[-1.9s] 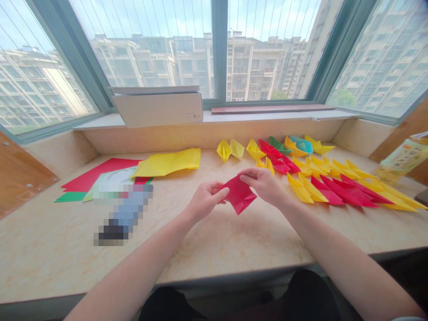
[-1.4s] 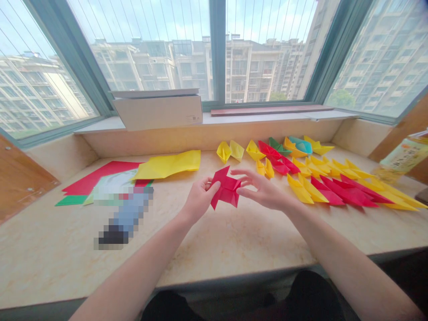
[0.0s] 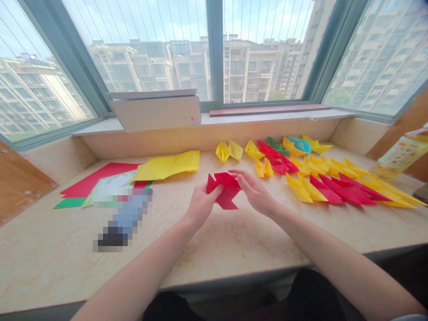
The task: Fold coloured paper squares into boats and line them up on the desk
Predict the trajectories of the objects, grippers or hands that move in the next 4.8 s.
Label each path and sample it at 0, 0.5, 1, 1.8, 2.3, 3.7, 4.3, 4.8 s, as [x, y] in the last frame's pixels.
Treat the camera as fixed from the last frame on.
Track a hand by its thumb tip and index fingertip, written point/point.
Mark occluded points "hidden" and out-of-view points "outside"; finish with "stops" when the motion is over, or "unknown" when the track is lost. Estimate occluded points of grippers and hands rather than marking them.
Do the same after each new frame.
red paper boat: [224, 189] [219, 187] [220, 186] [221, 185] [223, 185] [220, 185] [216, 181] [218, 185]
left hand: [226, 184]/[226, 184] [222, 184]/[221, 181] [221, 182]/[219, 178] [228, 188]/[225, 183] [227, 189]/[226, 186] [223, 184]/[225, 183] [221, 181]/[222, 179] [225, 187]/[226, 183]
right hand: [236, 177]/[227, 175] [228, 196]/[219, 184] [239, 182]/[232, 177] [241, 184]/[232, 182] [237, 185]/[233, 183] [236, 192]/[224, 190] [234, 184]/[228, 171] [229, 191]/[223, 188]

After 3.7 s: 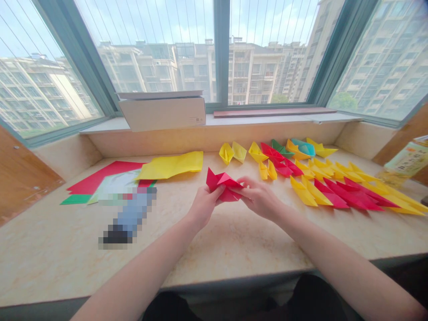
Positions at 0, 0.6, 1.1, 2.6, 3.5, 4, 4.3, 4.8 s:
red paper boat: [224, 185] [220, 181] [223, 186] [235, 186] stops
left hand: [227, 185]/[229, 184] [225, 182]/[226, 180] [229, 188]/[231, 184] [226, 182]/[230, 186] [228, 183]/[228, 184] [223, 181]/[228, 187] stops
right hand: [240, 193]/[228, 191] [239, 186]/[233, 172] [233, 192]/[228, 189] [244, 177]/[240, 170] [245, 174]/[243, 173] stops

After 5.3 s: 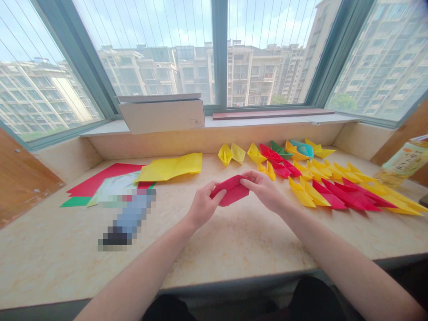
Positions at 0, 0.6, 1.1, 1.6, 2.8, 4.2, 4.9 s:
red paper boat: [231, 190] [232, 187] [230, 183] [230, 181] [235, 182] [240, 191] [237, 193]
left hand: [227, 191]/[227, 187] [229, 191]/[227, 188] [227, 190]/[226, 184] [226, 189]/[229, 189] [237, 193]/[234, 196] [240, 198]/[239, 210] [238, 199]/[235, 212]
right hand: [239, 180]/[238, 179] [240, 184]/[236, 184] [238, 183]/[234, 183] [238, 183]/[234, 181] [233, 186]/[231, 189] [231, 191]/[225, 191] [238, 181]/[233, 186]

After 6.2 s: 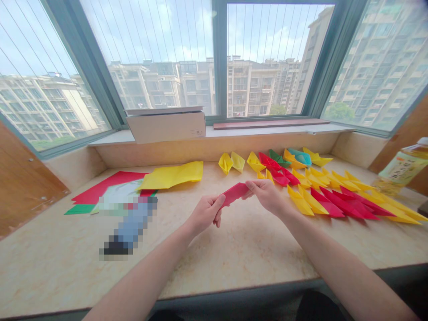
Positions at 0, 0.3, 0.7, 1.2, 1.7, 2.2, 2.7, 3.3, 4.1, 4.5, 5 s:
red paper boat: [234, 193] [233, 192] [231, 199] [229, 213] [228, 208] [227, 203] stops
left hand: [226, 195]/[228, 209] [224, 194]/[223, 209] [230, 203]/[231, 206] [232, 202]/[232, 214] [229, 198]/[230, 211] [227, 196]/[230, 203] [218, 191]/[221, 190] [223, 203]/[228, 201] [226, 204]/[229, 208] [227, 207]/[229, 204] [224, 205]/[228, 206]
right hand: [245, 181]/[240, 190] [245, 180]/[239, 190] [240, 191]/[236, 194] [237, 199]/[236, 205] [237, 190]/[232, 199] [237, 195]/[234, 180] [238, 192]/[237, 187] [239, 194]/[241, 198] stops

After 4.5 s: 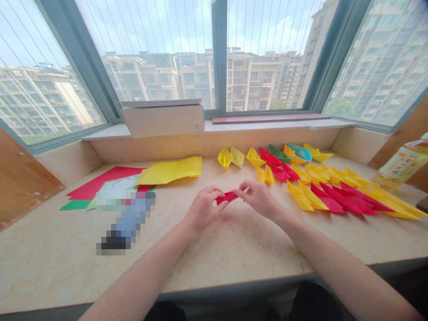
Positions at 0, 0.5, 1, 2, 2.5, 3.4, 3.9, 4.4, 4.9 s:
red paper boat: [228, 197] [228, 197] [228, 199] [229, 197] [229, 202] [227, 207] [229, 204] stops
left hand: [226, 202]/[228, 200] [223, 200]/[227, 201] [225, 203]/[227, 203] [224, 201]/[227, 205] [226, 202]/[227, 206] [227, 205]/[224, 209] [227, 207]/[226, 211] [226, 207]/[227, 211] [224, 203]/[223, 206]
right hand: [236, 191]/[240, 195] [236, 191]/[240, 195] [236, 192]/[239, 196] [235, 195]/[235, 192] [233, 203]/[233, 204] [230, 205]/[232, 209] [229, 206]/[232, 208] [230, 206]/[233, 211] [230, 202]/[233, 204]

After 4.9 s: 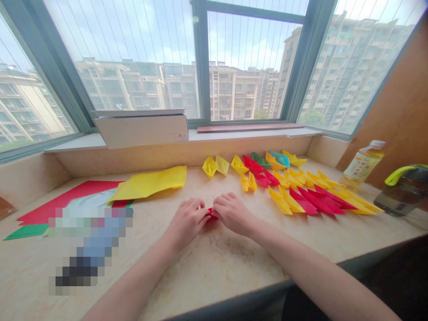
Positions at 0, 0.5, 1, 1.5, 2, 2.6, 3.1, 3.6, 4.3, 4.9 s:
red paper boat: [212, 214] [207, 213] [210, 204] [259, 208] [259, 211] [259, 210] [264, 209] [268, 206] [264, 205] [262, 202]
left hand: [209, 215]/[208, 218] [200, 213]/[200, 214] [192, 201]/[195, 199] [189, 201]/[191, 203] [200, 202]/[200, 204] [253, 216]/[251, 213] [256, 209]/[266, 207] [268, 218]/[268, 219] [261, 215]/[263, 216] [259, 210]/[264, 210]
right hand: [215, 213]/[218, 216] [214, 214]/[217, 212] [221, 206]/[222, 208] [263, 212]/[266, 211] [260, 221]/[257, 215] [260, 226]/[259, 213] [273, 215]/[266, 206] [278, 219]/[269, 212] [278, 218]/[273, 210] [295, 205]/[290, 196]

